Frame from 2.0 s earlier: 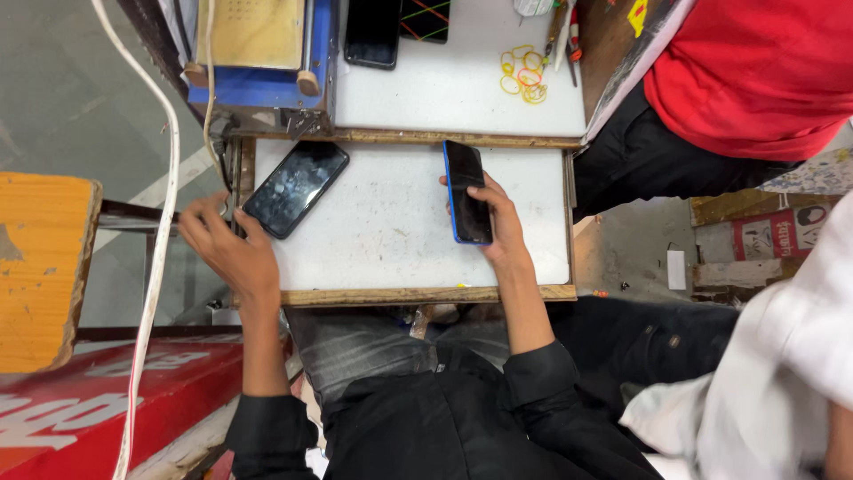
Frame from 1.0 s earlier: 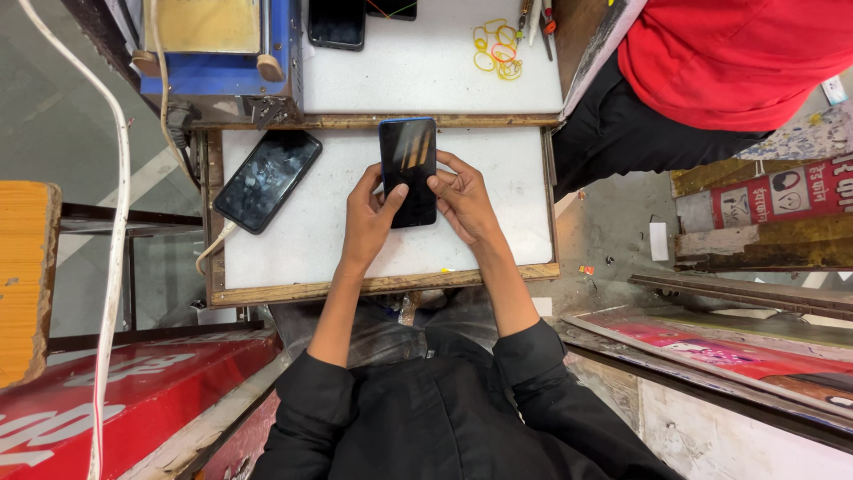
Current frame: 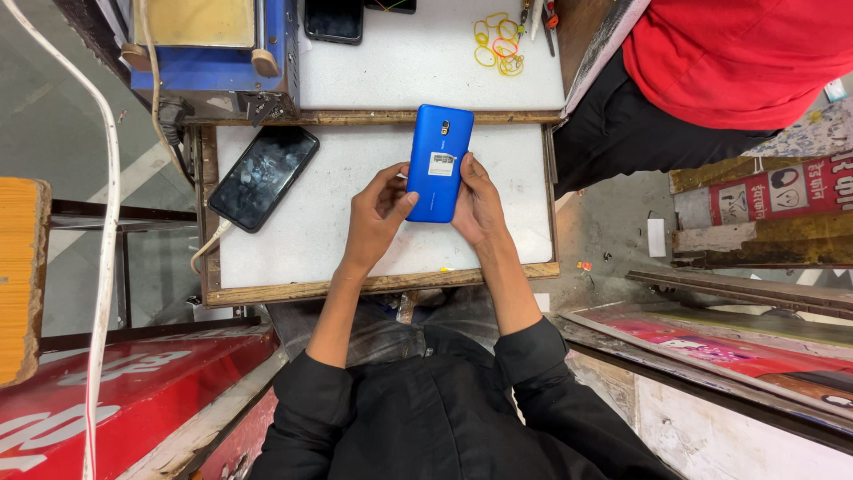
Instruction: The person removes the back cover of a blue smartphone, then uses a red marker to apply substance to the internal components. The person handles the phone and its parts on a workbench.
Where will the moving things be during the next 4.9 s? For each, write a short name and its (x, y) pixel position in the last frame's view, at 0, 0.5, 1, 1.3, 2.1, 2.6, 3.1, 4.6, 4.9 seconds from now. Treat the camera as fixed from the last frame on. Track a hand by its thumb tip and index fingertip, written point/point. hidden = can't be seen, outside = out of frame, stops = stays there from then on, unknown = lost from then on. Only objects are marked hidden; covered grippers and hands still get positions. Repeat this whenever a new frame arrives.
smartphone body: (439, 164) (429, 164) (425, 156) (449, 169) (451, 177) (449, 174) (454, 174) (409, 196) (432, 154)
blue phone back cover: (439, 164) (429, 164) (425, 156) (462, 172) (440, 177) (434, 180) (442, 181) (379, 191) (430, 140)
left hand: (416, 193)/(412, 167) (416, 194)/(393, 168) (401, 190)/(371, 158) (434, 212)/(419, 181) (393, 187)/(407, 187) (432, 159)/(431, 151) (445, 167)/(441, 128) (395, 154)/(406, 140) (407, 185)/(406, 161)
right hand: (467, 150)/(441, 150) (453, 159)/(433, 139) (453, 160)/(445, 135) (462, 168)/(431, 133) (463, 154)/(441, 140) (427, 186)/(461, 123) (433, 197)/(466, 128) (419, 205)/(432, 146) (480, 159)/(454, 133)

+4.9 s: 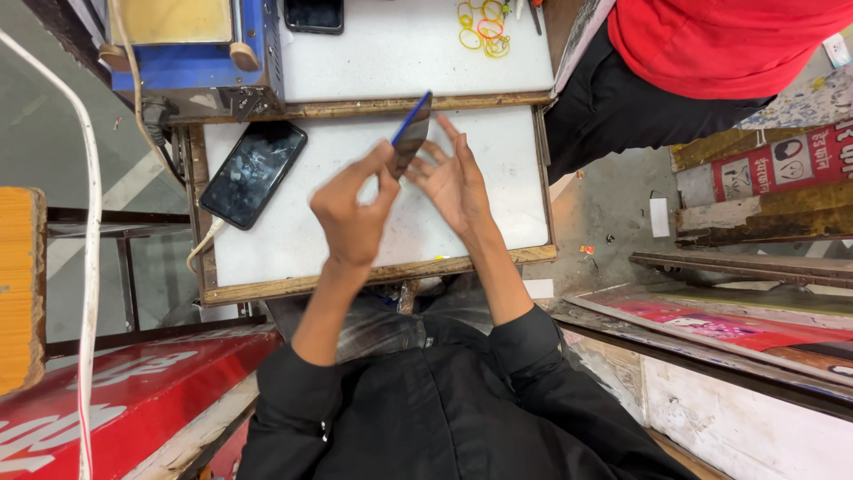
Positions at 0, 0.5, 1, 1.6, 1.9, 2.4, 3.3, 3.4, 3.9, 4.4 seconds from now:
smartphone body: (412, 136) (442, 155) (434, 156) (420, 194) (424, 187) (419, 202) (418, 196) (419, 196) (419, 194) (411, 192)
blue phone back cover: (409, 121) (441, 155) (432, 156) (416, 187) (412, 214) (418, 205) (417, 196) (418, 196) (418, 194) (403, 196)
left hand: (388, 169)/(385, 144) (427, 219)/(426, 205) (422, 202)/(421, 168) (427, 162)/(431, 119) (426, 150)/(430, 133) (436, 146)/(432, 148) (437, 148)/(432, 146) (436, 145)/(433, 146) (438, 143)/(425, 145) (418, 147)/(413, 135)
right hand: (464, 139)/(437, 115) (431, 162)/(458, 112) (423, 166)/(448, 115) (428, 189)/(436, 119) (413, 202)/(432, 126) (414, 203)/(436, 128) (414, 201)/(436, 130) (414, 201)/(436, 128) (413, 203)/(434, 131) (402, 215)/(444, 120)

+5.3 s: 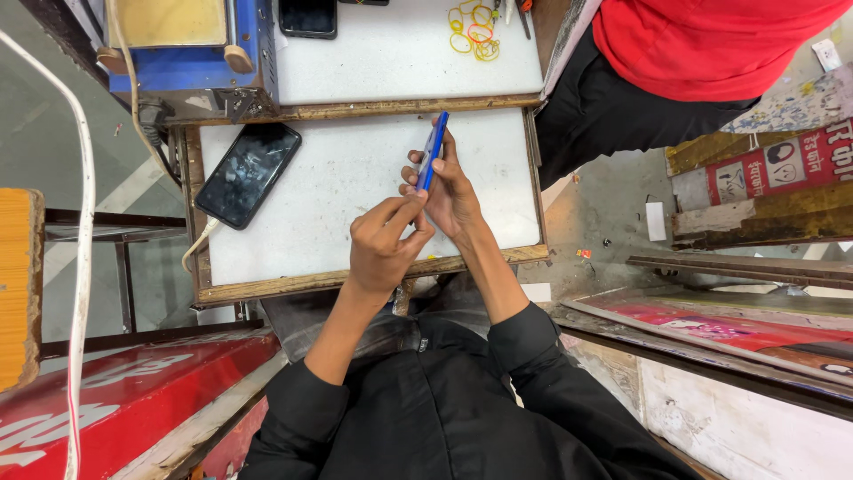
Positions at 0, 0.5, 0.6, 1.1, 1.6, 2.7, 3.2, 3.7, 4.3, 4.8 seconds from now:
smartphone body: (433, 153) (428, 172) (430, 172) (442, 178) (447, 182) (445, 177) (412, 201) (411, 208) (406, 207) (419, 211)
blue phone back cover: (432, 153) (419, 170) (419, 171) (413, 165) (393, 167) (405, 149) stops
left hand: (419, 211)/(421, 195) (405, 227)/(399, 212) (407, 227)/(400, 209) (402, 222)/(397, 208) (368, 207)/(360, 210) (423, 185)/(405, 149) (399, 235)/(376, 184) (394, 240)/(380, 184) (391, 238)/(379, 195) (381, 227)/(372, 193)
right hand: (435, 164)/(436, 120) (423, 189)/(444, 117) (428, 191)/(443, 115) (465, 154)/(446, 108) (473, 169)/(445, 117) (498, 155)/(478, 142) (484, 148)/(491, 129) (456, 149)/(462, 135) (496, 65)/(497, 56) unknown

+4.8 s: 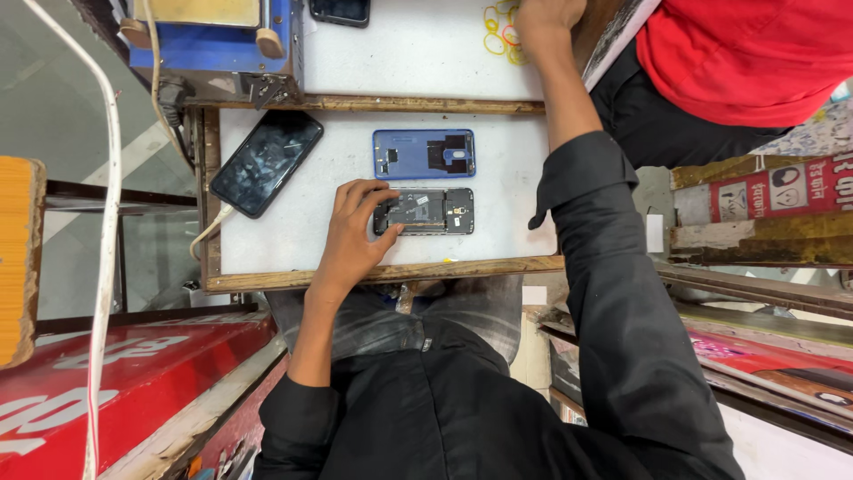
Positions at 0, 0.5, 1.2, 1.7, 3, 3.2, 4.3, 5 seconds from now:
red screwdriver with white cap: hidden hidden (430, 173) (448, 176) (469, 175) (473, 177) (460, 181) (468, 185)
left hand: (401, 231)/(395, 197) (392, 220)/(386, 196) (438, 188)/(416, 147) (453, 191)/(445, 161) (466, 194)/(476, 170) (469, 198)/(480, 171) (467, 191)/(466, 165) (477, 192)/(468, 164)

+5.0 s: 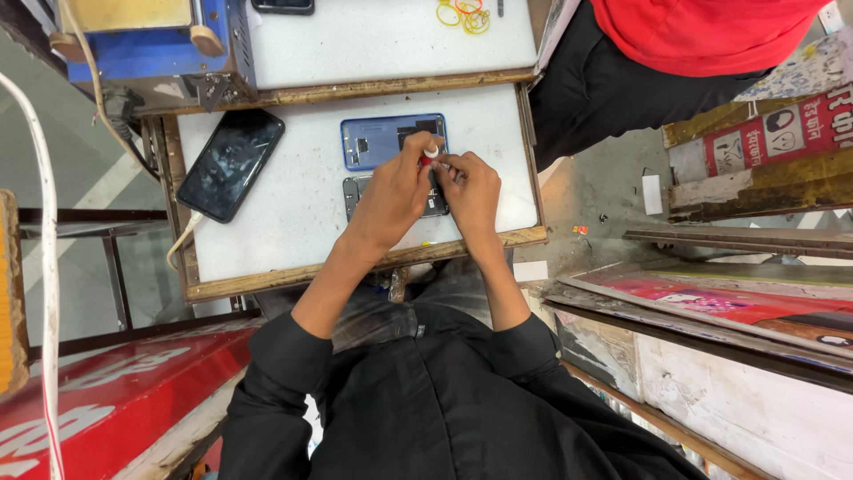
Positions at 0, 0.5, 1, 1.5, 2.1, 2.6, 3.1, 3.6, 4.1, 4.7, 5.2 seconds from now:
red screwdriver with white cap: (426, 159) (422, 152) (412, 144) (405, 148) (405, 148) (403, 150) (380, 147) (357, 149) (357, 151) (353, 151) (358, 160)
left hand: (437, 166)/(423, 137) (434, 157)/(416, 121) (428, 159)/(406, 126) (421, 161)/(400, 130) (416, 161)/(394, 128) (411, 161)/(389, 128) (393, 155)/(360, 130) (373, 153)/(327, 132) (374, 156)/(331, 133) (368, 155)/(323, 132) (369, 163)/(332, 143)
right hand: (439, 166)/(437, 155) (440, 166)/(437, 155) (429, 177)/(428, 167) (430, 181)/(425, 165) (420, 184)/(423, 166) (424, 187)/(424, 166) (421, 174)/(423, 166) (424, 180)/(425, 180) (428, 174)/(425, 168) (419, 179)/(425, 175) (418, 142)/(415, 134)

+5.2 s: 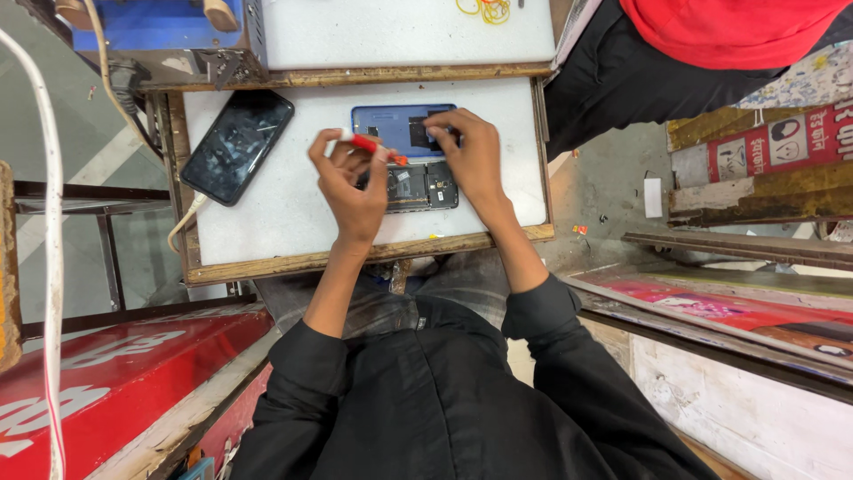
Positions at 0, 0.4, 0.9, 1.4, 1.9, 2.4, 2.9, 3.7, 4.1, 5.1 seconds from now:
red screwdriver with white cap: (372, 147) (422, 167) (434, 163) (448, 159) (453, 167) (446, 155) (440, 159) stops
left hand: (382, 150)/(346, 127) (428, 172)/(408, 146) (439, 172)/(426, 149) (457, 175)/(455, 142) (458, 175)/(452, 142) (458, 167)/(447, 134) (459, 176)/(445, 138) (453, 171)/(438, 139) (458, 172)/(442, 137) (448, 168)/(436, 134)
right hand: (433, 131)/(430, 123) (457, 181)/(463, 153) (455, 182)/(462, 154) (455, 182)/(463, 155) (457, 181)/(462, 153) (457, 181)/(459, 150) (468, 174)/(462, 155) stops

